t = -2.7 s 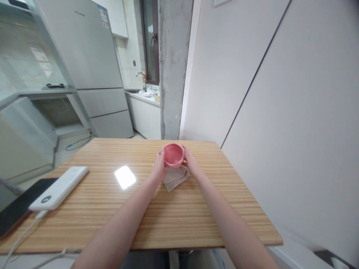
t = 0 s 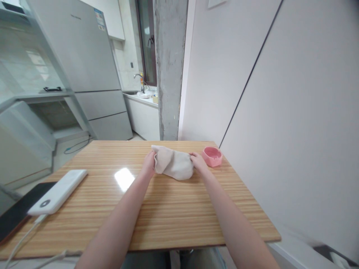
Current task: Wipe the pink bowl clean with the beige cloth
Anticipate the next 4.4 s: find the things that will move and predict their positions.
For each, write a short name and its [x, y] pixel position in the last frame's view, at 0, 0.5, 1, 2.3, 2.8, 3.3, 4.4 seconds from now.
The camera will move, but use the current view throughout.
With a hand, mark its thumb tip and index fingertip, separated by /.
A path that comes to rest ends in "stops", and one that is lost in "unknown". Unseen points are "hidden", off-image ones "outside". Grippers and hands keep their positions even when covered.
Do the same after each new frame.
beige cloth: [173, 163] [168, 162] [167, 162] [168, 164] [166, 165] [170, 167] [235, 192]
right hand: [190, 159]/[186, 155] [188, 164]/[185, 151] [187, 165]/[186, 158] [188, 165]/[188, 165] [180, 164]/[175, 163] [169, 167]/[167, 163] [173, 170]/[166, 162]

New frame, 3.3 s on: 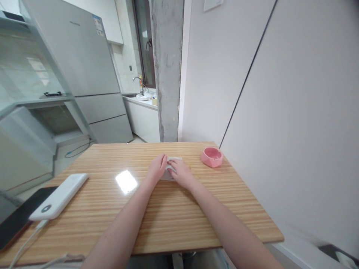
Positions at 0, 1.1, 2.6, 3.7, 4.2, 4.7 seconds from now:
pink bowl: [212, 157] [212, 157] [179, 154] [114, 158] stops
beige cloth: [170, 169] [237, 192] [237, 192] [237, 192] [241, 193] [165, 189]
left hand: [167, 157]/[168, 163] [173, 175]/[176, 172] [175, 167]/[179, 158] [122, 163]/[120, 162] [127, 159]/[126, 153] [167, 181]/[165, 170]
right hand: [169, 169]/[168, 164] [174, 171]/[166, 163] [182, 164]/[178, 162] [181, 163]/[179, 153] [210, 176]/[212, 173] [172, 171]/[169, 170]

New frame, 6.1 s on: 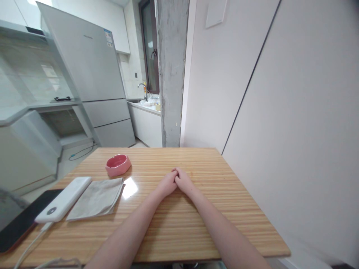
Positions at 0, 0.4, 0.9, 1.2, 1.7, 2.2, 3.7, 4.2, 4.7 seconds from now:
pink bowl: [118, 165] [118, 165] [118, 163] [157, 158] [180, 174] [179, 176] [176, 174] [168, 163] [169, 163]
beige cloth: [98, 198] [98, 198] [98, 198] [98, 198] [98, 198] [98, 198] [182, 171] [174, 167] [176, 168]
left hand: [177, 182]/[182, 178] [160, 167]/[165, 162] [127, 164]/[124, 164] [158, 165]/[158, 168] [180, 184]/[178, 187] [124, 173]/[129, 168] [173, 170]/[175, 171] [167, 164]/[162, 156] [170, 162]/[163, 159]
right hand: [176, 178]/[171, 174] [177, 173]/[174, 165] [180, 170]/[176, 165] [190, 160]/[186, 158] [185, 166]/[182, 165] [185, 166]/[182, 164] [179, 188]/[177, 183] [174, 178]/[169, 176] [172, 179]/[167, 173]

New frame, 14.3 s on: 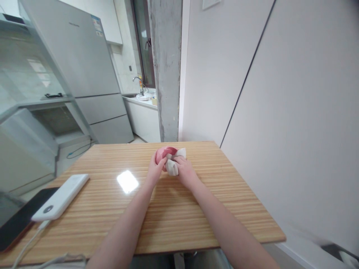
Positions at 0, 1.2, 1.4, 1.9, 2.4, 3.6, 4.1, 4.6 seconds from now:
left hand: [168, 157]/[160, 150] [167, 156]/[159, 149] [165, 157]/[162, 152] [166, 158]/[158, 150] [165, 157]/[157, 150] [167, 154]/[165, 156] [161, 152]/[166, 153] [159, 151]/[167, 149]
right hand: [172, 169]/[169, 167] [169, 170]/[168, 171] [169, 170]/[167, 170] [171, 172]/[168, 170] [170, 170]/[166, 169] [176, 162]/[179, 149] [174, 163]/[179, 149] [172, 165]/[178, 149]

